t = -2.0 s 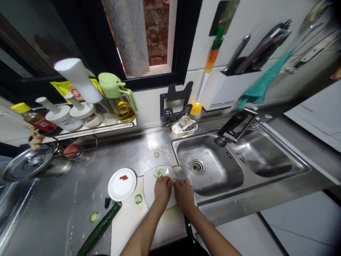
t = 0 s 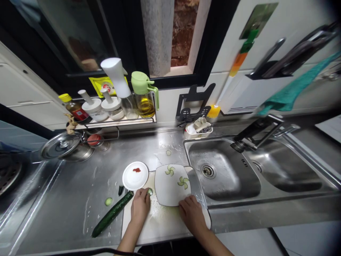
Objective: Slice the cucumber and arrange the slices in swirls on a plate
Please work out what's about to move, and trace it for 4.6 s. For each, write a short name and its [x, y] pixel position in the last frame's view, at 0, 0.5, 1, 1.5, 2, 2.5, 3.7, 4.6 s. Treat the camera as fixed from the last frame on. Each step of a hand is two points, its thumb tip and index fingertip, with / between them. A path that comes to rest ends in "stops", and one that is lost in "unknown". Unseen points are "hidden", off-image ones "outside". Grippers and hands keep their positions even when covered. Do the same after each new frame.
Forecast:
thin cucumber slice: hidden [150, 192] [166, 197] [171, 196] [173, 197] [172, 199] stops
left hand: [147, 195]/[150, 188] [148, 194]/[150, 196] [165, 195]/[165, 196] [170, 192]/[169, 190] [169, 194]/[171, 194] [169, 192]/[171, 190] [169, 193]/[171, 194] [146, 195]/[147, 189]
right hand: [181, 205]/[180, 208] [181, 204]/[177, 207] [170, 197]/[168, 199] [176, 197]/[173, 198] [178, 199]/[175, 201] [176, 197]/[175, 201] [177, 198]/[175, 201] [179, 203]/[177, 205]

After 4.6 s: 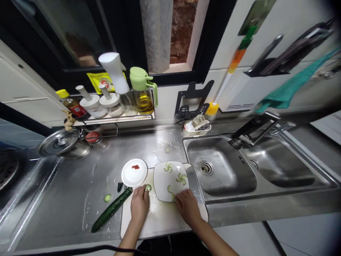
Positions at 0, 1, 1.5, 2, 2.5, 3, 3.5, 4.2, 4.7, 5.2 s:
thin cucumber slice: [147, 188] [163, 190] [168, 188] [170, 188] [170, 191] [171, 192] [171, 193] [170, 193] [170, 193] hidden
left hand: [145, 191]/[146, 186] [160, 189]/[159, 190] [166, 181]/[167, 189] [169, 189]/[168, 185] [166, 194]/[168, 194] [168, 193]/[169, 196] [167, 194]/[168, 193] [164, 193]/[166, 194] [145, 191]/[144, 186] [149, 189]/[148, 190]
right hand: [177, 198]/[175, 200] [169, 190]/[167, 189] [171, 187]/[170, 190] [174, 188]/[173, 190] [175, 189]/[173, 190] [174, 186]/[173, 189] [173, 187]/[173, 189] [178, 191]/[176, 193] [179, 198]/[178, 202] [170, 193]/[168, 196]

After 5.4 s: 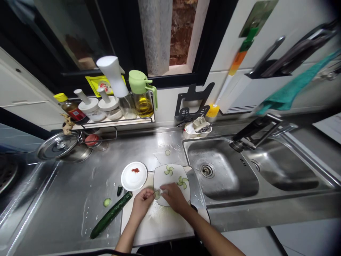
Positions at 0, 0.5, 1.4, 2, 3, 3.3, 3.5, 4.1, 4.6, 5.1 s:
thin cucumber slice: [157, 193] [160, 192] [161, 187] [159, 184] stops
thin cucumber slice: hidden hidden hidden hidden hidden [149, 191] [147, 192] [149, 193] [159, 196] [161, 192]
left hand: [155, 194]/[153, 194] [158, 189]/[158, 192] [159, 187]/[159, 186] [154, 184]/[156, 187] [154, 185]/[155, 184] [148, 190]/[149, 188] [146, 194]/[144, 190] [148, 193]/[147, 194] [159, 196]/[159, 196] [159, 189]/[160, 192]
right hand: [163, 193]/[161, 191] [165, 191]/[165, 192] [166, 186]/[165, 188] [163, 181]/[162, 183] [163, 183]/[162, 185] [167, 185]/[163, 184] [169, 189]/[165, 189] [169, 198]/[164, 199] [161, 194]/[160, 196] [165, 193]/[164, 196]

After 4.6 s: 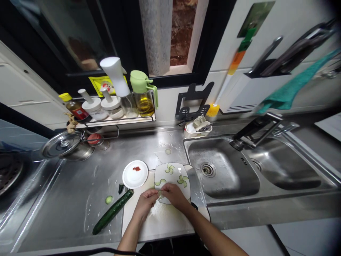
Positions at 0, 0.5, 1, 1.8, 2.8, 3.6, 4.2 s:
thin cucumber slice: [160, 193] [162, 189] [162, 183] stops
left hand: [160, 193]/[160, 194] [160, 186]/[161, 190] [160, 182]/[160, 182] [157, 179]/[160, 178] [156, 178]/[159, 179] [135, 171]/[136, 171] [158, 184]/[160, 188]
right hand: [162, 191]/[161, 193] [165, 191]/[165, 193] [166, 188]/[163, 188] [165, 184]/[163, 185] [165, 184]/[163, 185] [169, 191]/[167, 192] [168, 186]/[166, 187]

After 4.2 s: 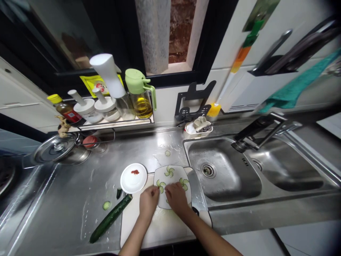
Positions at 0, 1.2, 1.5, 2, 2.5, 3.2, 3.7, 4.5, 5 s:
left hand: [157, 189]/[159, 192] [158, 188]/[159, 191] [150, 184]/[151, 184] [131, 174]/[131, 172] [134, 175]/[134, 175] [168, 173]/[169, 174] [168, 173]/[169, 174] [162, 175]/[163, 172] [130, 174]/[131, 172]
right hand: [168, 191]/[166, 191] [164, 187]/[161, 187] [166, 187]/[162, 186] [168, 191]/[164, 191] [170, 190]/[167, 190] [175, 178]/[173, 175] [174, 176]/[171, 173] [175, 178]/[172, 174] [173, 185]/[170, 181]

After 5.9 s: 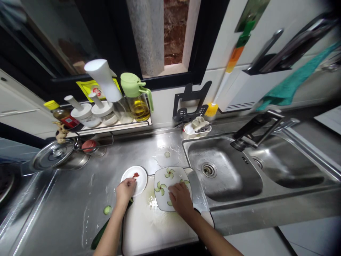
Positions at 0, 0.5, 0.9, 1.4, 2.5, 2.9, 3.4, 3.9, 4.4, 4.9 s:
left hand: [134, 181]/[134, 182] [167, 187]/[168, 187] [182, 188]/[183, 188] [183, 187]/[184, 188] [173, 188]/[174, 189] [156, 190]/[156, 191] stops
right hand: [172, 192]/[169, 190] [183, 193]/[179, 191] [191, 193]/[187, 190] [189, 189]/[185, 186] [190, 188]/[186, 185] [189, 186]/[185, 186] stops

